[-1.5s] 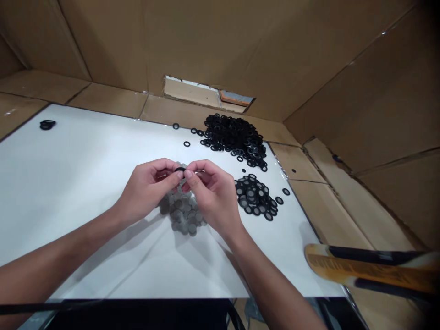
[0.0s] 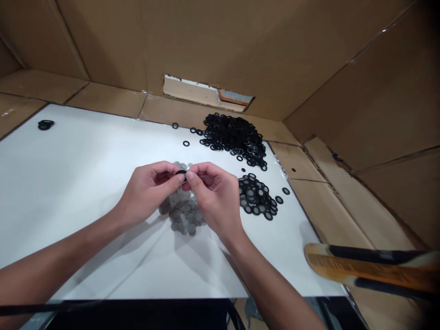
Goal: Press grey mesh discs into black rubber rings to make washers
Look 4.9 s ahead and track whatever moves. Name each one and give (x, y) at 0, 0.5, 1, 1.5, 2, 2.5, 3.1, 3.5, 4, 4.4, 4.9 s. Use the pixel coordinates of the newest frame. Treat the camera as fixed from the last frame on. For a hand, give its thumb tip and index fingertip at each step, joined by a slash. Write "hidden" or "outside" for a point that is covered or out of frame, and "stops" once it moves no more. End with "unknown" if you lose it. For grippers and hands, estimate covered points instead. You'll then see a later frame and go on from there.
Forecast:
black rubber ring with grey mesh disc: (181, 174) (182, 175) (180, 174) (183, 174) (184, 182) (185, 182) (193, 180) hidden hidden hidden hidden
black rubber ring: hidden hidden hidden hidden hidden hidden hidden hidden hidden (239, 148) (170, 155)
left hand: (187, 175)/(185, 181) (188, 176)/(185, 181) (181, 171)/(180, 175) (188, 177)/(184, 177) (187, 181)/(185, 186) (187, 183)/(185, 187) (189, 183)/(187, 182) (184, 177)/(184, 176) (178, 173)/(179, 171) (177, 172)/(178, 173) (171, 156)/(171, 163)
right hand: (185, 173)/(186, 177) (185, 172)/(186, 178) (185, 172)/(186, 179) (188, 171)/(187, 175) (191, 178)/(188, 183) (193, 180)/(189, 186) (207, 177)/(201, 180) (269, 178)/(266, 187) (232, 152)/(237, 149) (239, 148)/(236, 147) (175, 166)/(178, 166)

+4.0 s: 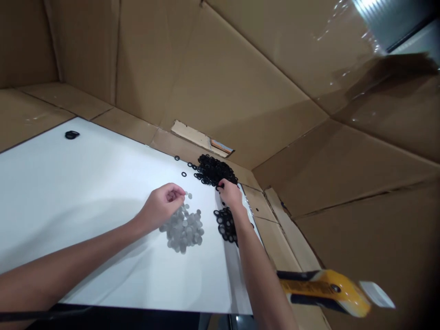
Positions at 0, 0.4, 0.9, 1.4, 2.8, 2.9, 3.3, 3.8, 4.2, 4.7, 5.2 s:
black rubber ring: hidden (222, 185) (181, 184) (177, 181) (185, 196) stops
left hand: (185, 198)/(185, 197) (183, 197)/(183, 198) (183, 185)/(180, 189) (180, 183)/(176, 188) (187, 197)/(184, 202) (190, 198)/(187, 200) (189, 200)/(187, 205) (188, 195)/(184, 196) (188, 194)/(186, 197) (190, 195)/(186, 199) (189, 197)/(186, 201)
right hand: (217, 187)/(220, 185) (223, 185)/(221, 184) (183, 193)/(183, 192) (173, 209)/(167, 211) (189, 194)/(189, 198) (189, 193)/(189, 198) (189, 194)/(189, 199) stops

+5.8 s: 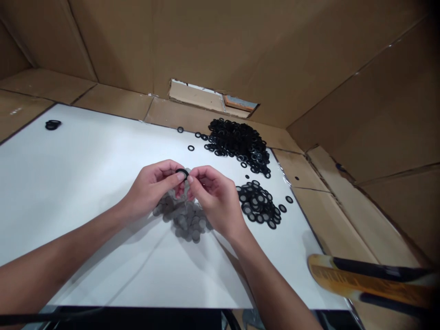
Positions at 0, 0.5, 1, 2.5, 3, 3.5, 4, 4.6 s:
left hand: (186, 174)/(187, 178) (190, 178)/(188, 183) stops

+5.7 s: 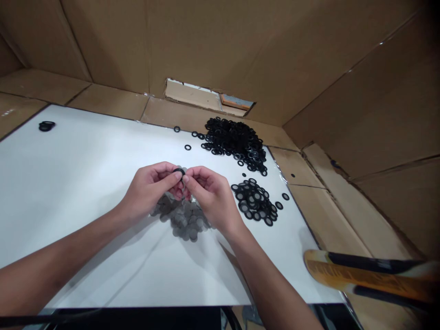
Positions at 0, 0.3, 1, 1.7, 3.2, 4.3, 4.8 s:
black rubber ring: (179, 174) (181, 175) (181, 176) (188, 173) hidden hidden hidden
grey mesh disc: (179, 175) (181, 176) (181, 176) (188, 173) hidden hidden hidden
black rubber ring: hidden hidden hidden hidden (172, 163) (188, 182) (184, 180)
left hand: (185, 172)/(186, 179) (187, 175)/(183, 178) (188, 176)/(184, 178) (186, 173)/(181, 175) (177, 163)/(175, 169) (192, 186)/(190, 189) (191, 180)/(187, 181)
right hand: (182, 175)/(184, 183) (184, 177)/(186, 181) (185, 177)/(187, 182) (197, 175)/(197, 179) (184, 204)/(188, 197) (187, 181)/(193, 178) (184, 184)/(189, 187)

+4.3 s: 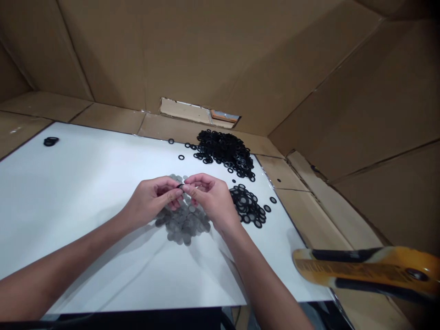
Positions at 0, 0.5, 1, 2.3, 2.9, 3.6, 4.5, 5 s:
left hand: (184, 191)/(183, 194) (182, 185)/(179, 187) (184, 186)/(181, 191) (181, 183)/(181, 186) (179, 181)/(180, 188) (179, 183)/(180, 187) (183, 185)/(180, 191) (183, 184)/(182, 187)
right hand: (179, 186)/(185, 184) (176, 189)/(181, 192) (183, 184)/(184, 189) (178, 183)/(182, 191) (179, 187)/(181, 191) (179, 187)/(180, 193) (180, 188)/(180, 186) (178, 184)/(184, 183)

